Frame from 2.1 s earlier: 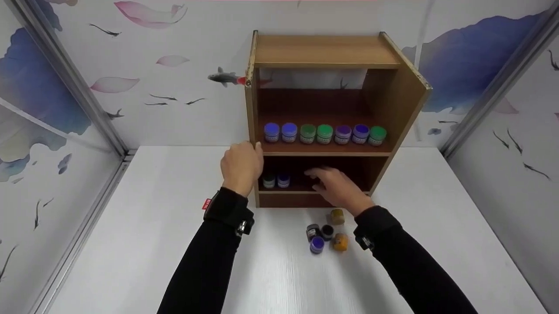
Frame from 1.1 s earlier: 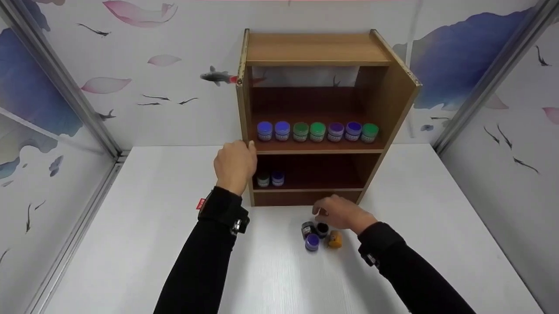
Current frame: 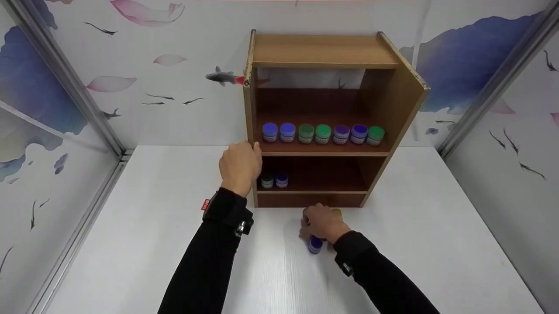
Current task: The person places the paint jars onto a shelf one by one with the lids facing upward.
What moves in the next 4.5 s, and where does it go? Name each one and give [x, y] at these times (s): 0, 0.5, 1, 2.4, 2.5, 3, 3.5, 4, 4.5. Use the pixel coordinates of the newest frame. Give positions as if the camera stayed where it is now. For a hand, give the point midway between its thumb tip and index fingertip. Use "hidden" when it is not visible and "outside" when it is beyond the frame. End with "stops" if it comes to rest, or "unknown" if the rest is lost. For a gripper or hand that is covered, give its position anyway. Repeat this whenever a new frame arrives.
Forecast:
black paint jar: hidden [307, 222] [308, 223] [309, 203] [310, 199] [309, 185] [301, 180] [297, 180] [295, 180]
right hand: [307, 232] [307, 224] [308, 222] [310, 201] [310, 197] [310, 183] [304, 177] [299, 177] [296, 177]

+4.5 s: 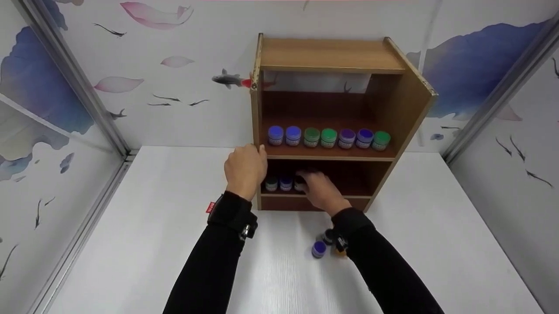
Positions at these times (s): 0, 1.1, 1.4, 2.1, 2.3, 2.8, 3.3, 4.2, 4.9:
blue-violet paint jar: [319, 249] [319, 249] [319, 249] [318, 249] [317, 249] [317, 250] [317, 249] [317, 245] [320, 235]
right hand: [301, 180] [321, 196] [321, 214] [320, 250] [319, 252] [319, 251] [320, 251] [323, 244] [328, 236]

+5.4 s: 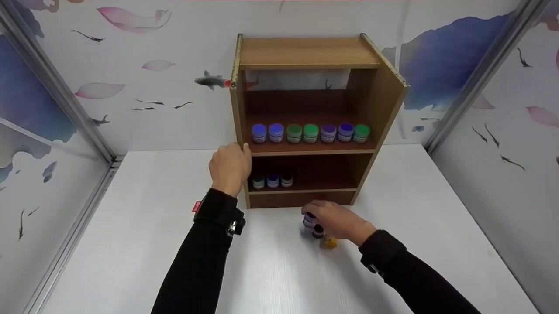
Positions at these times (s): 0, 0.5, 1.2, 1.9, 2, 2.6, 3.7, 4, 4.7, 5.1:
blue-violet paint jar: [309, 220] [309, 206] [307, 187] [303, 178] stops
right hand: [311, 218] [312, 204] [309, 187] [306, 176] [305, 176] [303, 177] [316, 178] [322, 190] [321, 224] [318, 227]

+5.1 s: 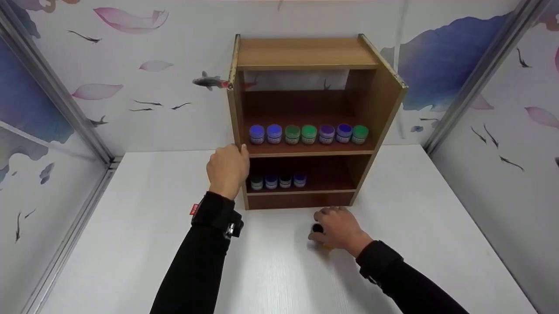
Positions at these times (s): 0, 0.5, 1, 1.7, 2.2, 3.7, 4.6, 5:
black paint jar: [317, 230] [316, 230] [311, 229] [312, 228] [314, 225] [320, 207] [322, 184] [319, 179]
right hand: [317, 228] [317, 231] [313, 227] [313, 227] [317, 224] [320, 205] [324, 182] [319, 176]

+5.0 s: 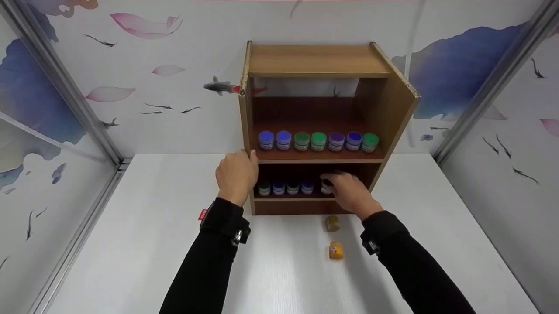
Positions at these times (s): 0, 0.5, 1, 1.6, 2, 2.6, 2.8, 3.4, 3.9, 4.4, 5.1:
right hand: [327, 183] [325, 184] [323, 184] [329, 181] [342, 191] [346, 215] [345, 218] [338, 224] stops

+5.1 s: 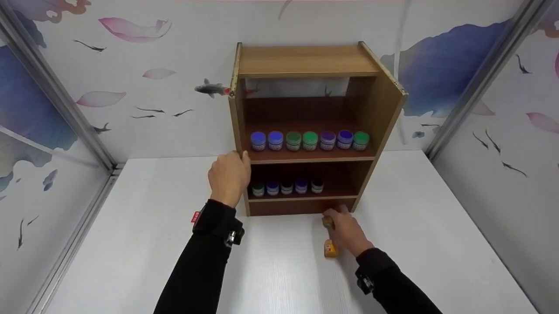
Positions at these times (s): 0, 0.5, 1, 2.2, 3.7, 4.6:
ochre paint jar: [328, 222] [332, 222] [335, 220] [336, 207] [331, 185] [330, 184]
right hand: [329, 222] [334, 221] [335, 216] [336, 206] [334, 182] [332, 182]

